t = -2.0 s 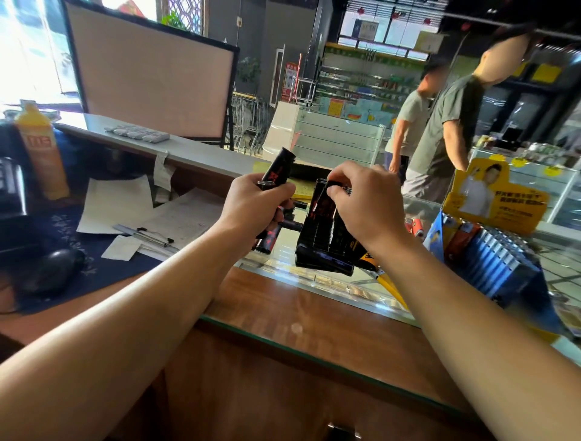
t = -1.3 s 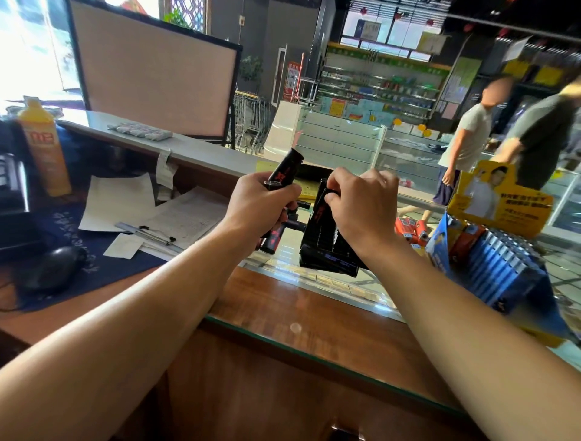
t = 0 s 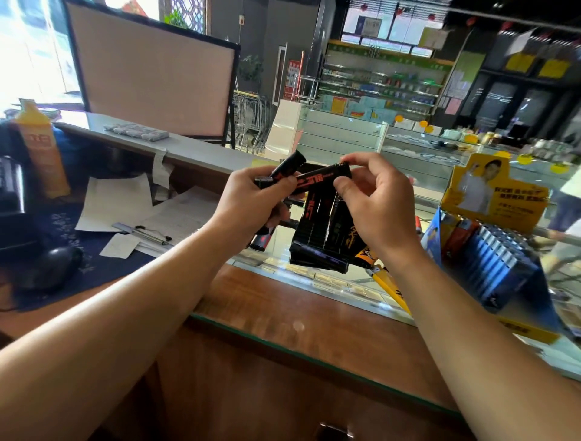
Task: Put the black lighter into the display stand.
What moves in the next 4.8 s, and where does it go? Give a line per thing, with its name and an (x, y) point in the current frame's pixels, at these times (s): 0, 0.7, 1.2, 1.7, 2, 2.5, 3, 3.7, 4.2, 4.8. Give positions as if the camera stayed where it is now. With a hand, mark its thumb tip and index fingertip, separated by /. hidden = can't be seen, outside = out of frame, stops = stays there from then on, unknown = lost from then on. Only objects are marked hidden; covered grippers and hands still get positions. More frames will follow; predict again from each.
black lighter with red print: (320, 176) (329, 183) (323, 193) hidden hidden hidden hidden hidden hidden hidden
black lighter with red print: hidden hidden hidden (304, 185) (303, 187) (318, 176) (314, 196) hidden hidden hidden
black lighter with red print: (288, 166) (280, 167) (278, 161) (275, 168) (278, 166) (272, 163) (265, 161) (286, 173) (302, 181) (311, 178)
left hand: (293, 181)/(296, 179) (283, 180)/(287, 175) (281, 173)/(275, 179) (281, 177)/(278, 183) (284, 177)/(278, 183) (279, 173)/(274, 181) (272, 170)/(270, 180) (280, 194)/(286, 187) (299, 198)/(295, 188) (299, 190)/(300, 186)
right hand: (337, 176)/(340, 158) (344, 171)/(343, 161) (322, 186)/(323, 179) (319, 173)/(317, 164) (314, 174)/(314, 163) (332, 163)/(339, 154) (318, 191)/(312, 183) (323, 192)/(316, 177) (314, 185)/(316, 156) (334, 169)/(334, 152)

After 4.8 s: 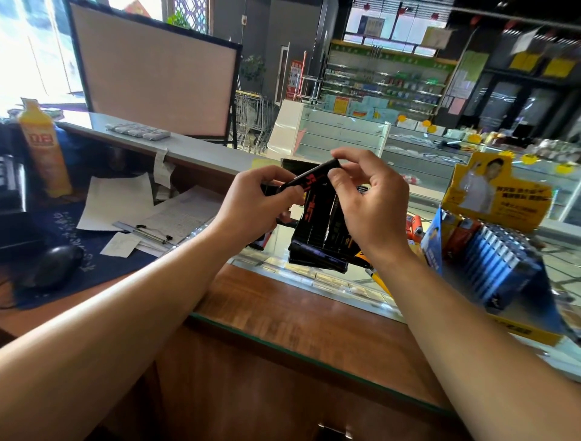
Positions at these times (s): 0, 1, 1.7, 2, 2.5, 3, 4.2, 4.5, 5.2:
black lighter with red print: (310, 176) (340, 170) (336, 180) (325, 183) hidden hidden hidden hidden hidden
black lighter with green print: (271, 190) (271, 180) (264, 173) (270, 174) (270, 176) (272, 179) (289, 192) (301, 188) (302, 202)
left hand: (298, 189)/(299, 184) (284, 182)/(293, 174) (283, 180)/(278, 176) (284, 180)/(283, 175) (282, 180)/(283, 180) (283, 183)/(282, 186) (292, 198)/(303, 185) (296, 198)/(301, 180) (295, 189)/(299, 169)
right hand: (333, 168)/(333, 150) (358, 155)/(357, 150) (335, 172)/(331, 168) (337, 180)/(326, 178) (328, 194)/(329, 195) (336, 192)/(333, 190) (316, 196)/(316, 167) (322, 185)/(319, 169) (315, 189)/(315, 177)

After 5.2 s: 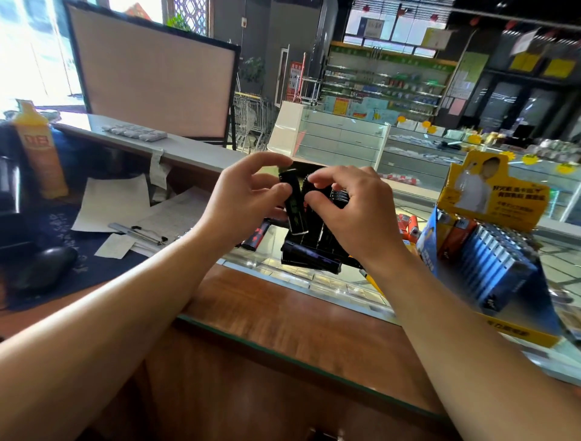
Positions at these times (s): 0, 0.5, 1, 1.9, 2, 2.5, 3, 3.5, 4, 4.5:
black lighter with green print: (294, 202) (314, 195) (335, 196) (339, 220) (340, 221) (334, 224) (332, 229) stops
dark glossy lighter: (311, 255) (311, 255) (311, 255) (311, 255) (311, 255) (311, 255) (316, 258) (318, 273) (339, 280) (378, 252)
black lighter with red print: hidden hidden hidden hidden hidden hidden hidden (331, 269) (343, 272) (351, 240)
left hand: (287, 188)/(291, 168) (307, 216)/(304, 199) (314, 208)/(318, 198) (307, 249)/(305, 209) (306, 249)/(305, 210) (307, 250)/(306, 210) (301, 264)/(313, 246) (305, 276)/(324, 253) (322, 274)/(342, 261) (338, 259)/(347, 246)
right hand: (307, 189)/(307, 177) (327, 172)/(325, 163) (349, 173)/(347, 160) (344, 209)/(343, 199) (346, 210)/(345, 200) (344, 215)/(339, 204) (364, 237)/(363, 210) (383, 275)/(380, 253) (380, 290)/(373, 261) (411, 258)/(398, 248)

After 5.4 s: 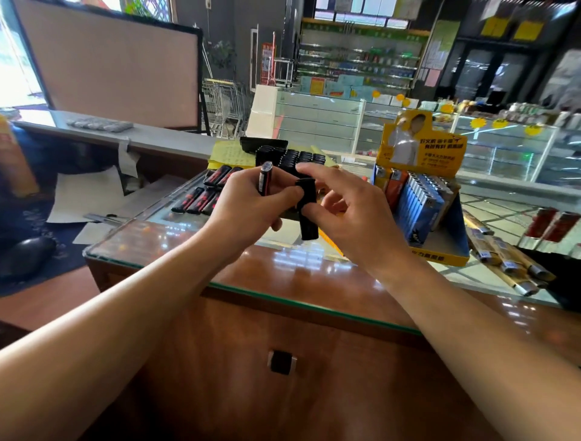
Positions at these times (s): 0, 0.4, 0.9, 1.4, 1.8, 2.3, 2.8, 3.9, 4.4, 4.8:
dark glossy lighter: (308, 209) (315, 180) (316, 176) (318, 181) (321, 186) (319, 182) (313, 191) hidden hidden hidden
black lighter with red print: (265, 179) (258, 167) (264, 147) (263, 159) (261, 161) (265, 167) (265, 169) (280, 181) (279, 182) (276, 163)
left hand: (296, 191)/(296, 192) (277, 178)/(281, 168) (271, 159)/(275, 144) (266, 168)/(273, 152) (265, 170)/(271, 154) (267, 177)/(273, 163) (266, 179)/(270, 162) (285, 183)/(288, 164) (285, 184)/(289, 165) (259, 172)/(259, 157)
right hand: (303, 204)/(297, 163) (321, 161)/(325, 145) (321, 166)/(327, 156) (325, 174)/(321, 163) (329, 178)/(327, 167) (320, 175)/(322, 166) (320, 181)/(319, 159) (293, 173)/(291, 154) (291, 169)/(287, 152) (289, 150)/(289, 142)

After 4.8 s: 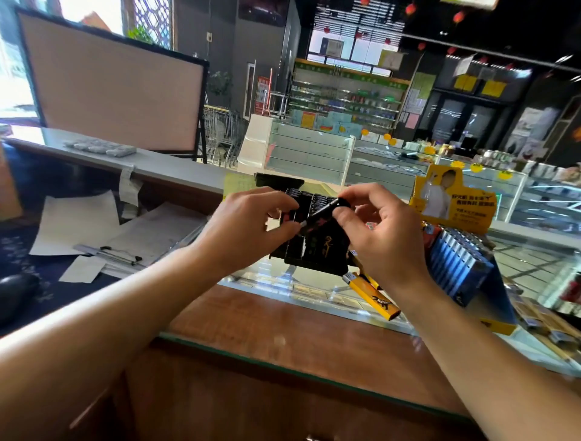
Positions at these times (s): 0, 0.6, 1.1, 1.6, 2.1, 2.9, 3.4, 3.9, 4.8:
black lighter with red print: (322, 216) (304, 215) (303, 211) hidden hidden hidden hidden hidden hidden
black lighter with red print: hidden hidden hidden hidden (240, 251) (252, 266) (251, 259) (265, 242) (312, 216)
black lighter with red print: hidden hidden hidden hidden hidden (235, 262) (246, 247) (255, 222) (289, 213)
black lighter with red print: hidden hidden hidden hidden hidden (221, 257) (240, 249) (246, 217) (275, 207)
left hand: (298, 222)/(298, 206) (272, 226)/(269, 186) (270, 220)/(267, 185) (267, 221)/(264, 187) (246, 232)/(244, 200) (254, 268)/(223, 237) (250, 265)/(236, 250) (271, 235)/(260, 224) (301, 227)/(300, 214)
right hand: (337, 204)/(338, 197) (302, 209)/(298, 204) (305, 204)/(304, 202) (297, 216)/(306, 192) (294, 228)/(300, 193) (271, 264)/(274, 228) (277, 261)/(280, 224) (298, 228)/(299, 209) (324, 198)/(333, 188)

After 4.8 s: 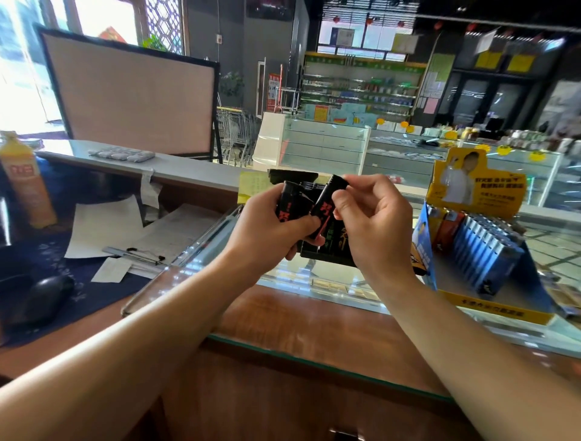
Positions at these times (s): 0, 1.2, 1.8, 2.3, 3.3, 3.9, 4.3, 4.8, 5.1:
black lighter with red print: (325, 207) (314, 203) hidden hidden hidden hidden hidden hidden hidden
black lighter with red print: (302, 206) (269, 184) (277, 197) (302, 192) (317, 197) (320, 204) hidden hidden hidden
black lighter with red print: (288, 201) (260, 181) (266, 196) (276, 199) (261, 190) (276, 198) (276, 198) (293, 200) (306, 194)
left hand: (315, 220)/(313, 206) (278, 185)/(275, 190) (283, 213)/(281, 208) (298, 210)/(293, 215) (279, 191)/(274, 202) (274, 205)/(279, 198) (280, 203)/(287, 193) (287, 217)/(295, 199) (295, 218)/(304, 215)
right hand: (337, 189)/(345, 178) (319, 207)/(321, 194) (312, 211)/(318, 188) (312, 187)/(308, 174) (322, 185)/(325, 172) (320, 200)/(317, 192) (316, 213)/(321, 186) (307, 195)/(304, 174) (325, 181)/(322, 162)

